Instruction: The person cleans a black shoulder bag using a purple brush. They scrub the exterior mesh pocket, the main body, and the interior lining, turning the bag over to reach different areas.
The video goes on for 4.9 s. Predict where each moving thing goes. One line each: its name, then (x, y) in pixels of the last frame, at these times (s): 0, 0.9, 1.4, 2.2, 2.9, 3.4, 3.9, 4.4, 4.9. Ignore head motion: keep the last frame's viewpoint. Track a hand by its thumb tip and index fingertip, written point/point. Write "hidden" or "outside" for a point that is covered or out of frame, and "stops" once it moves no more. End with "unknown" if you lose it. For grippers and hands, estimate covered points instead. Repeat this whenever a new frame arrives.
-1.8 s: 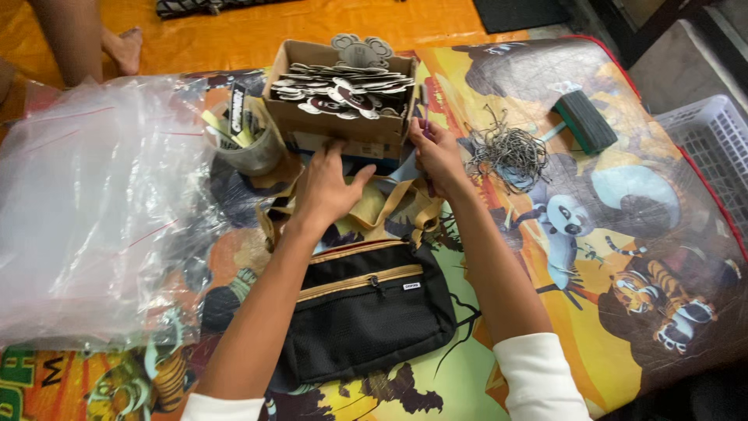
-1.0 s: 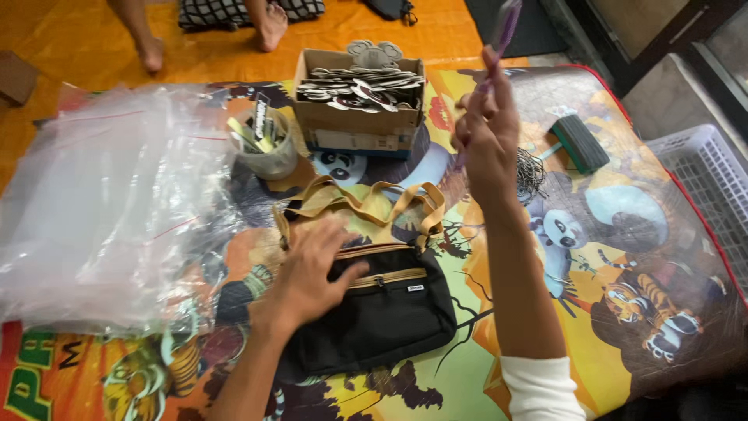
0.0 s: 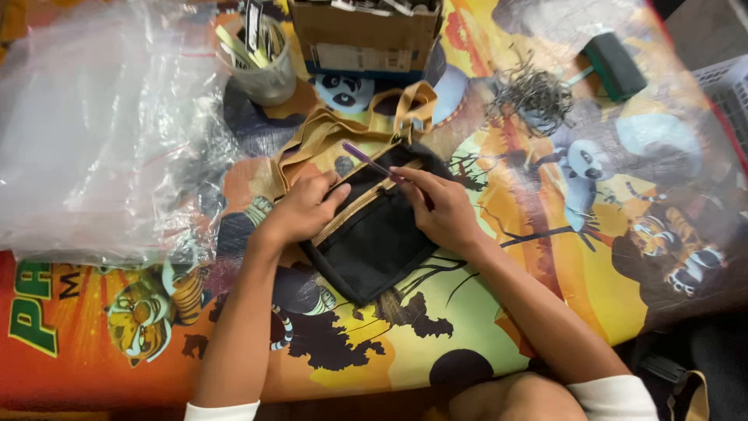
black shoulder bag with tan strap: (374, 228) (373, 253) (377, 239) (373, 243) (377, 241) (375, 243) (366, 247) (365, 243) (370, 242)
purple toothbrush: (379, 168) (392, 225) (429, 199) (421, 207) (387, 236) (389, 237) (378, 174) (373, 163) (370, 176)
left hand: (345, 189)/(340, 198) (338, 204)/(328, 226) (343, 200)/(338, 216) (343, 201)/(336, 222) (324, 178)/(347, 204) (328, 177)/(351, 209) (364, 227)/(351, 219) (364, 220)/(348, 229) (363, 218)/(345, 228)
right hand: (404, 181)/(391, 165) (412, 231)/(415, 228) (444, 200)/(447, 203) (437, 207)/(443, 209) (405, 237)/(410, 235) (404, 238)/(411, 236) (395, 197)/(389, 176) (389, 197)/(398, 191) (389, 203)/(391, 197)

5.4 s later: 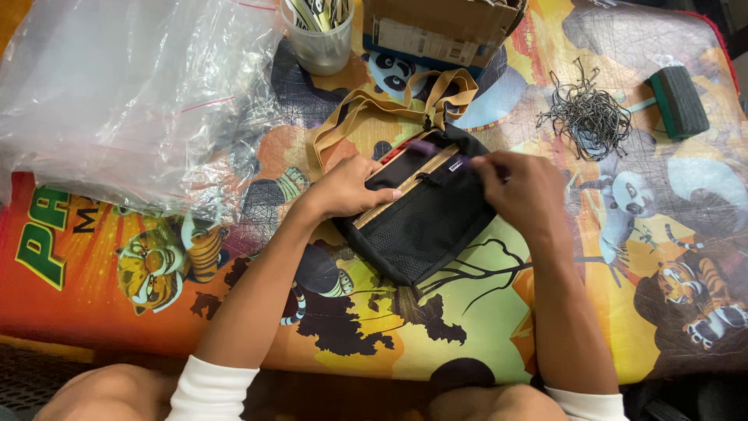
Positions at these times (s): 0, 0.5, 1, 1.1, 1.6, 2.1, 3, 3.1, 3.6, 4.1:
black shoulder bag with tan strap: (418, 208) (419, 207) (419, 206) (418, 207) (421, 205) (412, 210) (421, 201) (420, 205) (410, 207) (416, 187)
purple toothbrush: (458, 158) (466, 155) (466, 156) (462, 165) (478, 149) (425, 189) (471, 148) (462, 165) (446, 212) (475, 174)
left hand: (399, 195)/(383, 196) (395, 215)/(389, 194) (398, 220)/(388, 195) (397, 221)/(387, 196) (395, 218)/(389, 192) (363, 124)/(404, 175) (369, 121)/(401, 182) (366, 126)/(394, 180) (387, 196)/(384, 178) (388, 215)/(391, 170)
right hand: (480, 162)/(480, 163) (486, 159)/(490, 156) (487, 154)/(490, 155) (484, 162)/(487, 163) (504, 144)/(506, 147) (439, 198)/(447, 189) (496, 147)/(501, 153) (479, 164)/(478, 160) (466, 198)/(468, 193) (502, 159)/(510, 167)

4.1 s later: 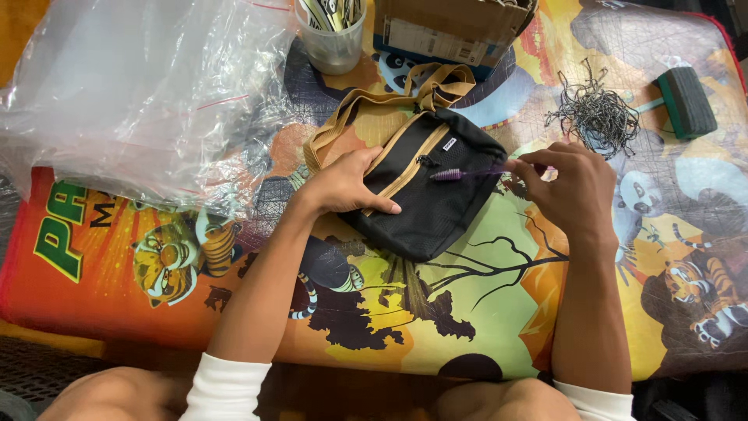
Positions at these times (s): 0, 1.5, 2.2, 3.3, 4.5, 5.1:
black shoulder bag with tan strap: (427, 185) (425, 190) (428, 193) (423, 164) (427, 168) (444, 174)
purple toothbrush: (485, 173) (488, 150) (488, 167) (498, 176) (493, 150) (558, 92)
left hand: (399, 212)/(402, 168) (392, 223)/(399, 176) (392, 211)/(397, 176) (393, 190)/(392, 141) (400, 193)/(400, 165) (377, 269)/(418, 201)
right hand: (512, 158)/(519, 166) (509, 148)/(516, 156) (510, 158)/(518, 169) (519, 167)/(524, 180) (514, 151)/(517, 152) (531, 146)/(523, 151)

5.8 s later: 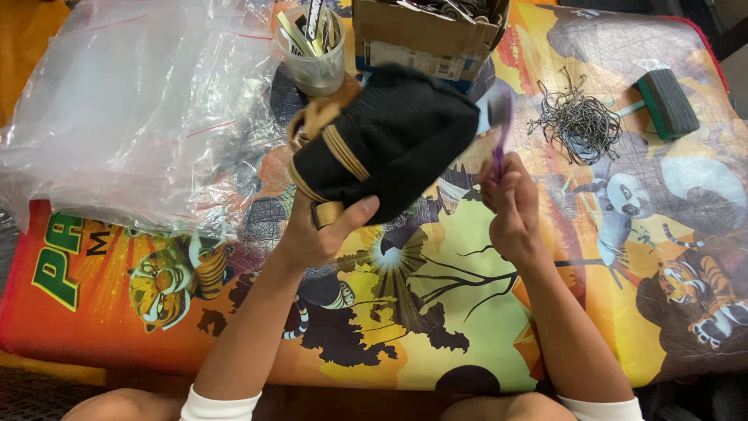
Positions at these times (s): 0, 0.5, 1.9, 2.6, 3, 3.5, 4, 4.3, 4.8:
black shoulder bag with tan strap: (386, 143) (343, 140) (353, 154) stops
purple toothbrush: (500, 140) (440, 153) (443, 182) (464, 151) (446, 165) (454, 156) (458, 150) (436, 173) (461, 164)
left hand: (369, 194)/(367, 151) (372, 189)/(364, 155) (379, 201)/(382, 175) (374, 200)/(376, 169) (371, 196)/(377, 169) (378, 203)/(381, 174) (381, 201)/(383, 174) (377, 202)/(376, 170) (374, 195)/(376, 156)
right hand: (514, 173)/(477, 181) (464, 172)/(465, 182) (469, 179)/(472, 173) (486, 159)/(481, 154) (463, 174)/(458, 174) (470, 168)/(465, 179) (476, 160)/(474, 171) (452, 178)/(453, 185) (473, 170)/(477, 168)

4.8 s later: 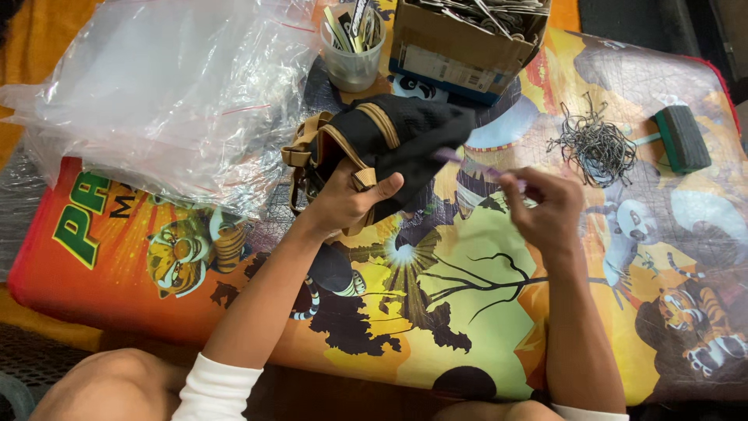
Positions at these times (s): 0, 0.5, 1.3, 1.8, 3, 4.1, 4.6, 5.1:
black shoulder bag with tan strap: (392, 150) (390, 150) (442, 210) (443, 202) (429, 220) (445, 177) (443, 178) (443, 185)
purple toothbrush: (485, 171) (517, 135) (588, 184) (574, 138) (454, 177) (421, 201) (428, 188) (463, 169)
left hand: (401, 190)/(408, 153) (404, 177)/(404, 157) (391, 241)/(417, 191) (419, 195)/(395, 112) (405, 215)/(392, 177) (400, 201)/(378, 163) (397, 205)/(384, 162) (401, 216)/(388, 170)
right hand: (496, 178)/(500, 176) (539, 153)/(532, 167) (480, 216)/(526, 211) (499, 173)/(530, 179) (469, 177)/(483, 189) (439, 203)/(454, 217) (444, 190)/(455, 201) (474, 170)/(484, 178)

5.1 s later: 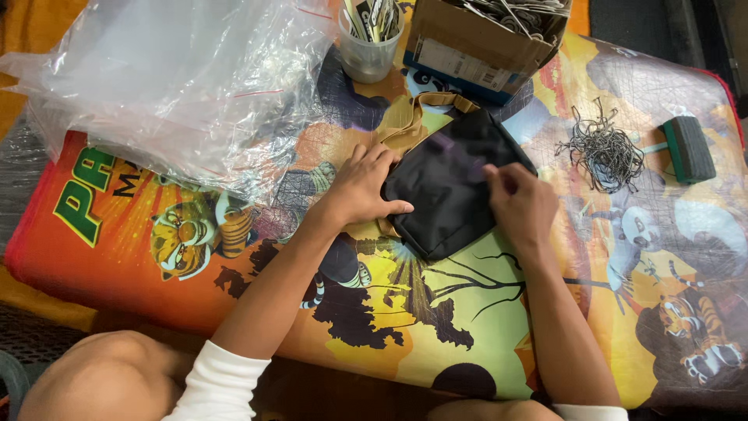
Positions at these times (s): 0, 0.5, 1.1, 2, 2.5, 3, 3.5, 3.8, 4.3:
black shoulder bag with tan strap: (453, 181) (455, 186) (446, 172) (445, 171) (444, 165) (427, 161) (426, 157) (442, 171) (429, 153)
purple toothbrush: (473, 167) (517, 157) (524, 161) (495, 155) (528, 138) (516, 152) (553, 148) (606, 153) (587, 145)
left hand: (409, 211)/(398, 164) (409, 212)/(401, 164) (396, 194)/(386, 152) (400, 201)/(391, 158) (406, 160)/(391, 167) (442, 208)/(408, 151) (440, 206)/(436, 174) (443, 194)/(450, 168) (408, 173)/(417, 160)
right hand: (485, 168)/(493, 177) (528, 161)/(537, 169) (539, 169)/(544, 180) (519, 170)/(517, 174) (557, 156)/(550, 154) (467, 206)/(484, 198) (476, 187)/(508, 183) (506, 175)/(543, 181) (555, 177)/(541, 179)

